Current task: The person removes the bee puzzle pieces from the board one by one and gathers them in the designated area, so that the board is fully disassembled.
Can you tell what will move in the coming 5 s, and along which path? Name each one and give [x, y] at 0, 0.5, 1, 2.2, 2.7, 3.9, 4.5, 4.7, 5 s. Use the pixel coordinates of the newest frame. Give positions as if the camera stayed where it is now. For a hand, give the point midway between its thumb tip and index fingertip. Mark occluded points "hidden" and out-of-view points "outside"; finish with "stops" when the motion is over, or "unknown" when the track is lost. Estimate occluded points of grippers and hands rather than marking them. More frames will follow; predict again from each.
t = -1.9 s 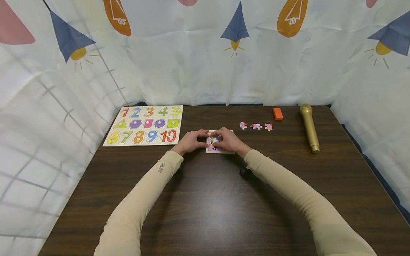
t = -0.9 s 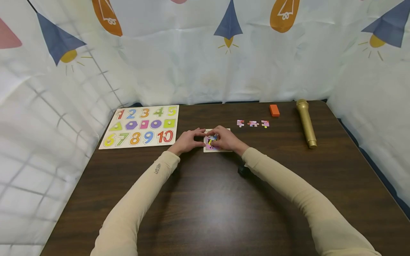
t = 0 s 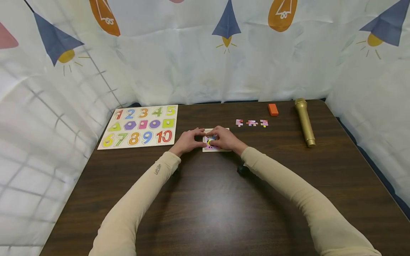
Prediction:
pink jigsaw piece with blue wing tip: [208, 139] [207, 140] [208, 140] [210, 137] [231, 131] [239, 132] stops
right hand: [201, 140] [202, 139] [202, 140] [206, 137] [226, 131] [234, 133] stops

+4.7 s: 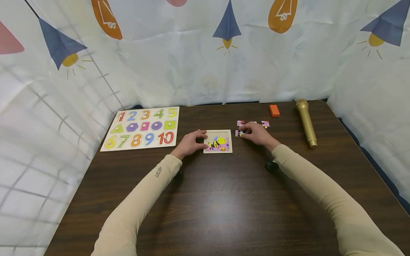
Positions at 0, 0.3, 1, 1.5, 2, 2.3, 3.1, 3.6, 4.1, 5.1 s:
right hand: [236, 134] [235, 134] [235, 134] [230, 133] [215, 136] [211, 138] [210, 141] stops

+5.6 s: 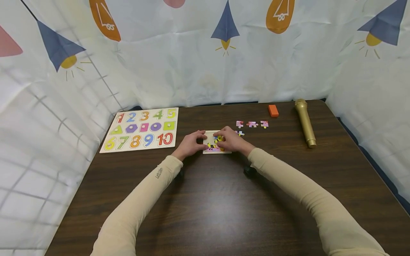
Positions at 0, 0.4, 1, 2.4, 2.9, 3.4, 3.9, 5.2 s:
jigsaw piece with blue wing and bee stripes: [217, 140] [218, 139] [219, 139] [250, 132] [255, 132] stops
right hand: [209, 141] [209, 142] [208, 141] [242, 132] [248, 133] stops

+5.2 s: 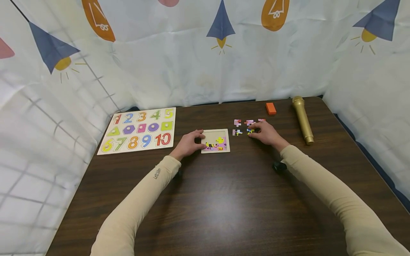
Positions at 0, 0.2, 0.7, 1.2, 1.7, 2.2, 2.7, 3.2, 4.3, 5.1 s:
right hand: [244, 132] [244, 132] [244, 132] [240, 129] [220, 136] [214, 141] stops

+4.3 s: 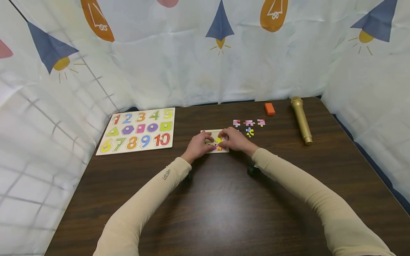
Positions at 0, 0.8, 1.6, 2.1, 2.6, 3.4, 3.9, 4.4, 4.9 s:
jigsaw piece with yellow bee face: [220, 141] [220, 140] [220, 141] [220, 141] [222, 139] [263, 132] stops
right hand: [213, 141] [213, 141] [213, 141] [213, 141] [216, 139] [259, 133] stops

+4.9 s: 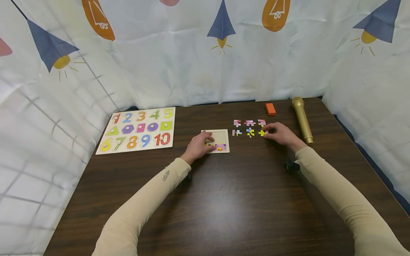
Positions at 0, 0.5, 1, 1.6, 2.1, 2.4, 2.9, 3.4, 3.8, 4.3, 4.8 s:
left hand: [208, 145] [208, 144] [200, 144] [197, 145] stops
right hand: [259, 133] [259, 131] [243, 135] [205, 144] [199, 148] stops

